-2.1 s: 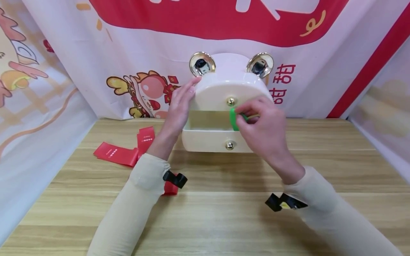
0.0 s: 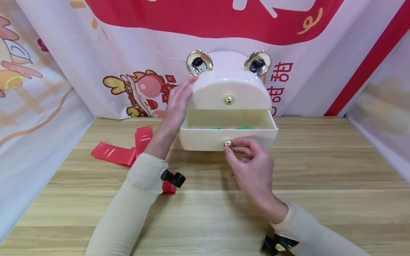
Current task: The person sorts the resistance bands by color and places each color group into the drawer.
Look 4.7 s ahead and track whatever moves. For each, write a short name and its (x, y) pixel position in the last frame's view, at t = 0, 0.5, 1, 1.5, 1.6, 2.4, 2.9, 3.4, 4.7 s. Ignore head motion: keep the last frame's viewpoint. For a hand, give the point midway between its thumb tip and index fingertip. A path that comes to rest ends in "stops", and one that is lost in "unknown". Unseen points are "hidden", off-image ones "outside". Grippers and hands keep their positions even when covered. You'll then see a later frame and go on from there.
white rectangular drawer with gold knob: (228, 137) (228, 132) (226, 124) stops
left hand: (191, 81) (191, 81) (191, 81) (191, 81) (191, 81) (191, 81) (190, 81) (182, 116) (222, 139)
right hand: (224, 147) (225, 140) (223, 129) (223, 124) (224, 124) (257, 88) (252, 85) (251, 86) unknown

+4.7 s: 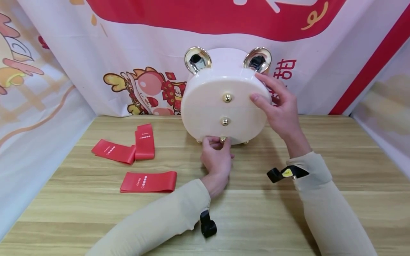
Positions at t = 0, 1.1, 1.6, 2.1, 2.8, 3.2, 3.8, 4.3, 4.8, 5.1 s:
white curved drawer with gold knob: (224, 137) (225, 147) (225, 150) (225, 151) (229, 153) stops
red resistance band: (149, 182) (149, 182) (149, 182) (149, 182) (149, 182) (149, 182) (146, 189) (140, 192) (147, 188) (158, 181)
left hand: (222, 138) (223, 152) (223, 157) (222, 159) (186, 159) (175, 171) (172, 177) (169, 179) (167, 172) (165, 160)

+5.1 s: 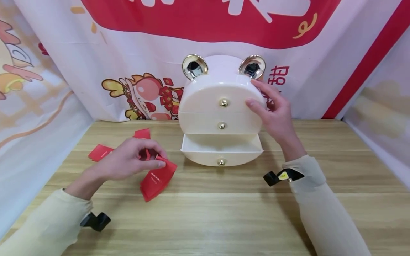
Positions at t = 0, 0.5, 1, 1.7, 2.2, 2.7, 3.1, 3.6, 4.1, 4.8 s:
red resistance band: (158, 178) (182, 157) (212, 141) (243, 123) (244, 127) (236, 136) (227, 143) (222, 149) (215, 149) (215, 149)
left hand: (163, 163) (179, 139) (208, 118) (230, 98) (235, 108) (232, 131) (223, 138) (211, 139) (193, 133) (155, 126)

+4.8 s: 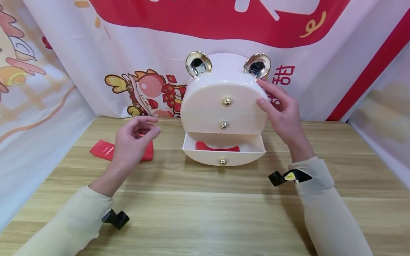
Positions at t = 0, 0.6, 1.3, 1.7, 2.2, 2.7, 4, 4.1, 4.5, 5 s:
red resistance band: (147, 149) (147, 149) (147, 149) (146, 143) (149, 139) (154, 135) (200, 131) (204, 132) (217, 128) (234, 125)
left hand: (157, 123) (144, 138) (143, 150) (146, 154) (148, 138) (144, 119) (189, 107) (194, 107) (209, 103) (228, 98)

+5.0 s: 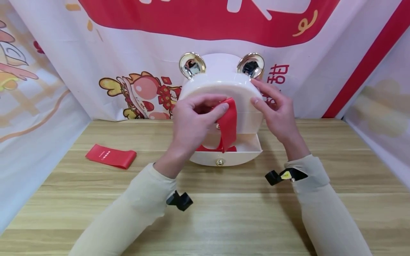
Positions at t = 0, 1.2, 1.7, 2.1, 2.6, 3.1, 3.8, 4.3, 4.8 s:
red resistance band: (228, 125) (240, 135) (233, 141) (225, 144) (218, 146) stops
left hand: (222, 99) (235, 120) (224, 129) (216, 137) (202, 134) (178, 135) (128, 147) (131, 158) (127, 161)

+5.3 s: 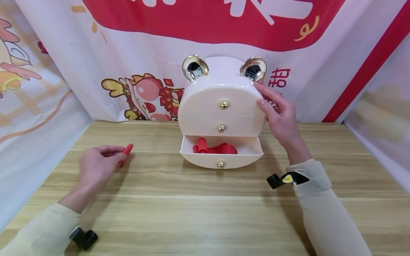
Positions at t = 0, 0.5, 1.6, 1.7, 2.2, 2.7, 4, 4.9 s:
red resistance band: (126, 154) (132, 142) (164, 122) (170, 122) (209, 123) (240, 123) (250, 132) (231, 146)
left hand: (124, 152) (121, 134) (135, 103) (142, 101) (185, 103) (221, 102) (242, 120) (220, 143)

